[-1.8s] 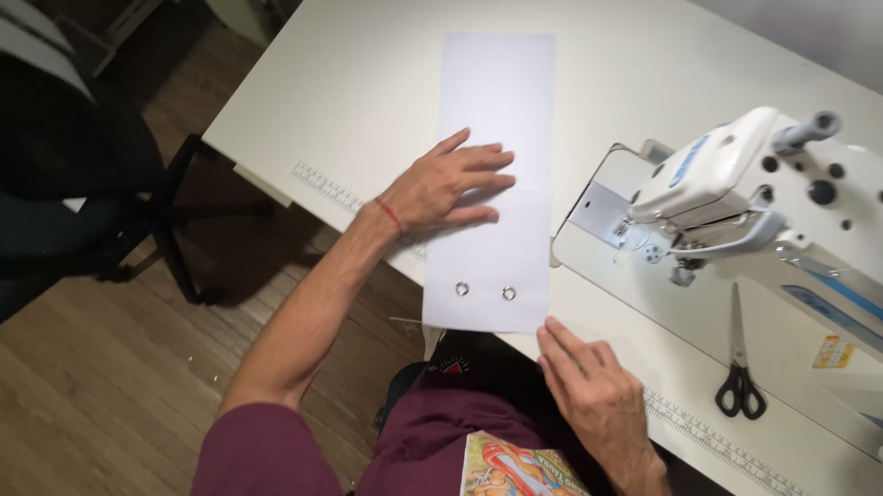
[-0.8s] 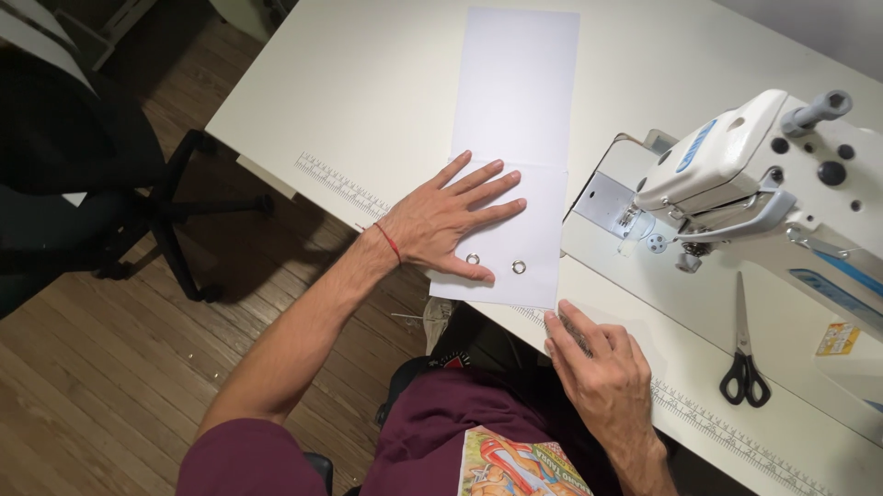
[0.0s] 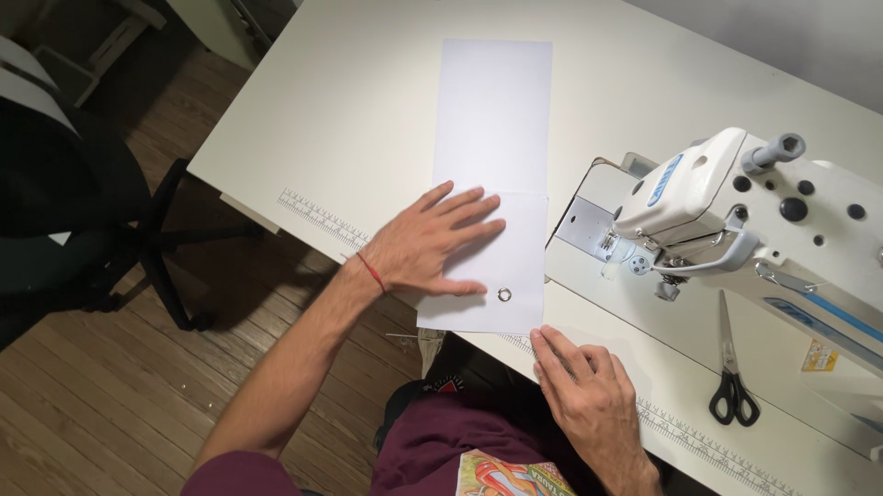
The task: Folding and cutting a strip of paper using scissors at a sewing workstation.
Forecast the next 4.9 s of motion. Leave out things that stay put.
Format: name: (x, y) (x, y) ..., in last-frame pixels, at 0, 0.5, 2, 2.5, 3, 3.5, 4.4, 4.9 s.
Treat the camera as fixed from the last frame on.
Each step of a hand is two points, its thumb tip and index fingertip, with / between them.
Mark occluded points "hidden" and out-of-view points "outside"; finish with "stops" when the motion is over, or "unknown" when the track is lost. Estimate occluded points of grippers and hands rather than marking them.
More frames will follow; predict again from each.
white strip with two metal eyelets: (490, 186) (492, 194) (567, 212) (566, 209) (570, 203) (567, 206) stops
left hand: (484, 293)/(505, 221) (527, 234)/(537, 179) (585, 263)/(613, 217) (585, 262)/(614, 215) (587, 262)/(619, 209) (580, 302)/(606, 240) (569, 312)/(602, 247) (570, 312)/(603, 240)
right hand: (539, 362)/(534, 332) (538, 372)/(536, 339) (540, 395)/(553, 365) (538, 390)/(552, 362) (537, 387)/(552, 356) (535, 390)/(547, 359) (677, 279)/(674, 269) (823, 439)/outside

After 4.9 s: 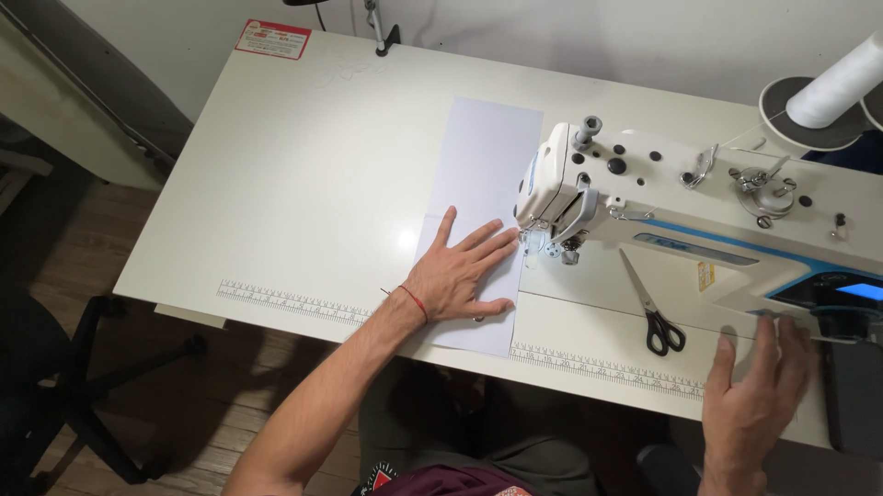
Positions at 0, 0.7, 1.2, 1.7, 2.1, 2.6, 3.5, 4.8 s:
white strip with two metal eyelets: (477, 225) (475, 227) (474, 229) (476, 221) (478, 219) (476, 216) (479, 206) (487, 174)
left hand: (511, 305)/(517, 238) (511, 311)/(516, 243) (510, 313)/(514, 247) (509, 305)/(515, 238) (510, 301)/(517, 233) (505, 306)/(513, 240) (504, 320)/(515, 233) (506, 285)/(516, 206)
right hand: (729, 336)/(763, 318) (725, 345)/(744, 325) (718, 334)/(761, 317) (498, 379)/(500, 351) (508, 375)/(510, 339) (508, 374)/(510, 348) (507, 362)/(507, 332) (513, 322)/(513, 292)

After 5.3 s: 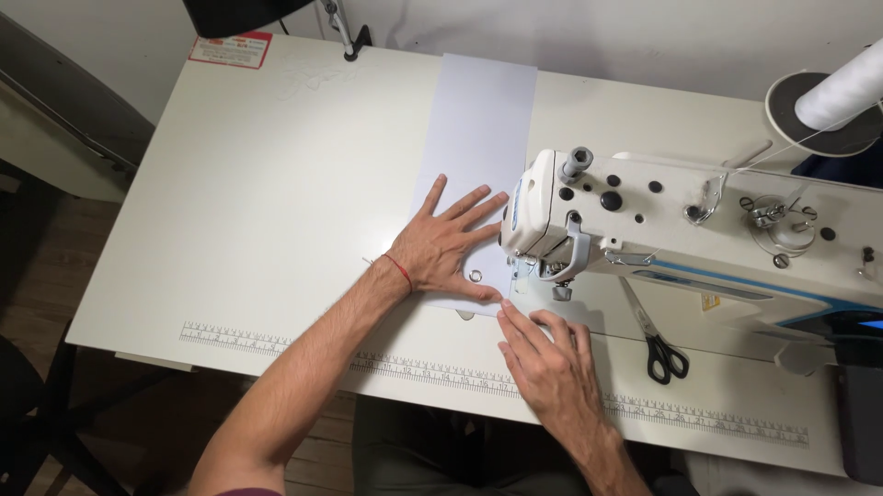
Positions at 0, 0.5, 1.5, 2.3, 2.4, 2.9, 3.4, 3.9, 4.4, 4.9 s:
white strip with two metal eyelets: (472, 183) (465, 173) (479, 161) (483, 159) (482, 162) (476, 174) (412, 203) (332, 278) (310, 268) (313, 274)
black-handled scissors: (653, 338) (653, 338) (653, 338) (653, 338) (653, 338) (655, 369) (661, 383) (589, 427) (487, 343) (502, 368)
left hand: (495, 302)/(509, 226) (502, 285)/(504, 241) (503, 270)/(520, 210) (505, 255)/(509, 208) (504, 258)/(507, 211) (502, 256)/(511, 202) (479, 295)/(480, 224) (452, 328)/(434, 275) (429, 311)/(432, 282) (434, 330)/(422, 295)
right hand: (503, 344)/(503, 311) (504, 329)/(503, 297) (734, 374)/(783, 357) (738, 370)/(758, 356) (738, 369)/(788, 357) (674, 395)/(674, 387) (688, 423)/(671, 385) (580, 470)/(575, 461) (491, 356)/(488, 383) (509, 389)/(505, 405)

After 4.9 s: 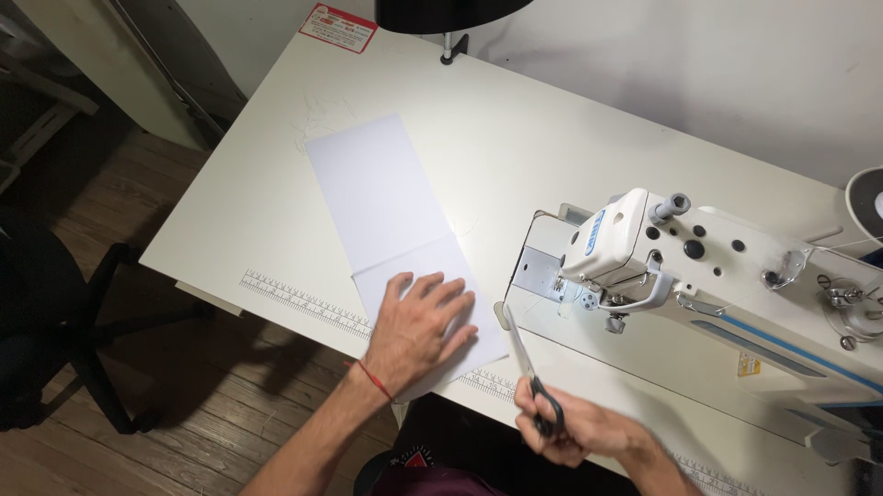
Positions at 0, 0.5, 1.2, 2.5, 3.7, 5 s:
white strip with two metal eyelets: (400, 248) (401, 260) (394, 258) (417, 286) (417, 286) (517, 447)
black-handled scissors: (534, 380) (491, 386) (474, 315) (476, 320) (518, 415) (672, 372)
left hand: (475, 329)/(471, 293) (461, 230)/(449, 232) (461, 228)/(451, 237) (391, 190)/(393, 193) (395, 132)/(410, 119) (521, 400)/(560, 374)
right hand: (542, 401)/(530, 416) (499, 400)/(490, 426) (482, 320)/(459, 349) (472, 324)/(455, 343) (514, 458)/(500, 443) (457, 469)/(465, 429)

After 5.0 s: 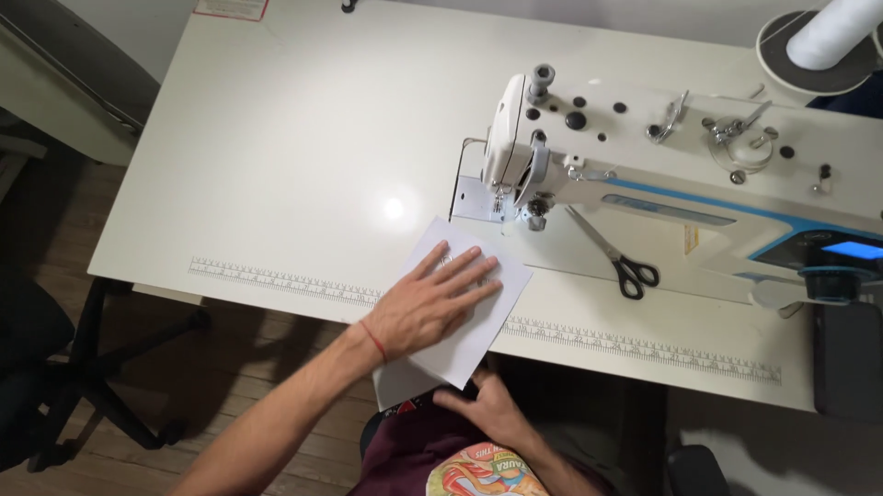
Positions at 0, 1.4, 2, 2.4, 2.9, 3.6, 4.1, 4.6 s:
white strip with two metal eyelets: (435, 338) (435, 307) (432, 288) (433, 272) (431, 267) (426, 262) (419, 257) (410, 232)
left hand: (473, 315)/(504, 281) (487, 333)/(495, 239) (475, 283)/(489, 230) (476, 284)/(489, 231) (475, 286)/(489, 230) (469, 280)/(492, 233) (475, 259)/(482, 238) (479, 259)/(484, 223)
right hand: (434, 395)/(440, 361) (480, 392)/(492, 351) (454, 323)/(494, 265) (458, 305)/(486, 260) (469, 309)/(500, 259) (501, 239)/(520, 223) (502, 237)/(519, 235) (487, 261)/(497, 231)

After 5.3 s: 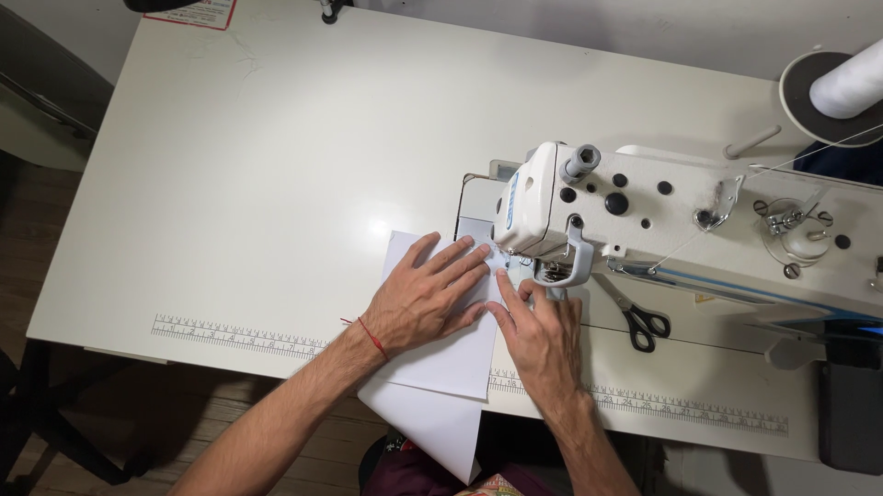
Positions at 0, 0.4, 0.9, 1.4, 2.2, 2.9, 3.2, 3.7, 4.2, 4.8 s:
left hand: (484, 307)/(489, 268) (484, 305)/(490, 265) (483, 304)/(490, 266) (485, 318)/(487, 267) (492, 304)/(485, 258) (490, 246)/(483, 245) (491, 256)/(482, 257) (492, 249)/(482, 247) (490, 249)/(479, 247) (500, 256)/(481, 251)
right hand: (490, 302)/(500, 274) (488, 302)/(501, 270) (485, 300)/(504, 259) stops

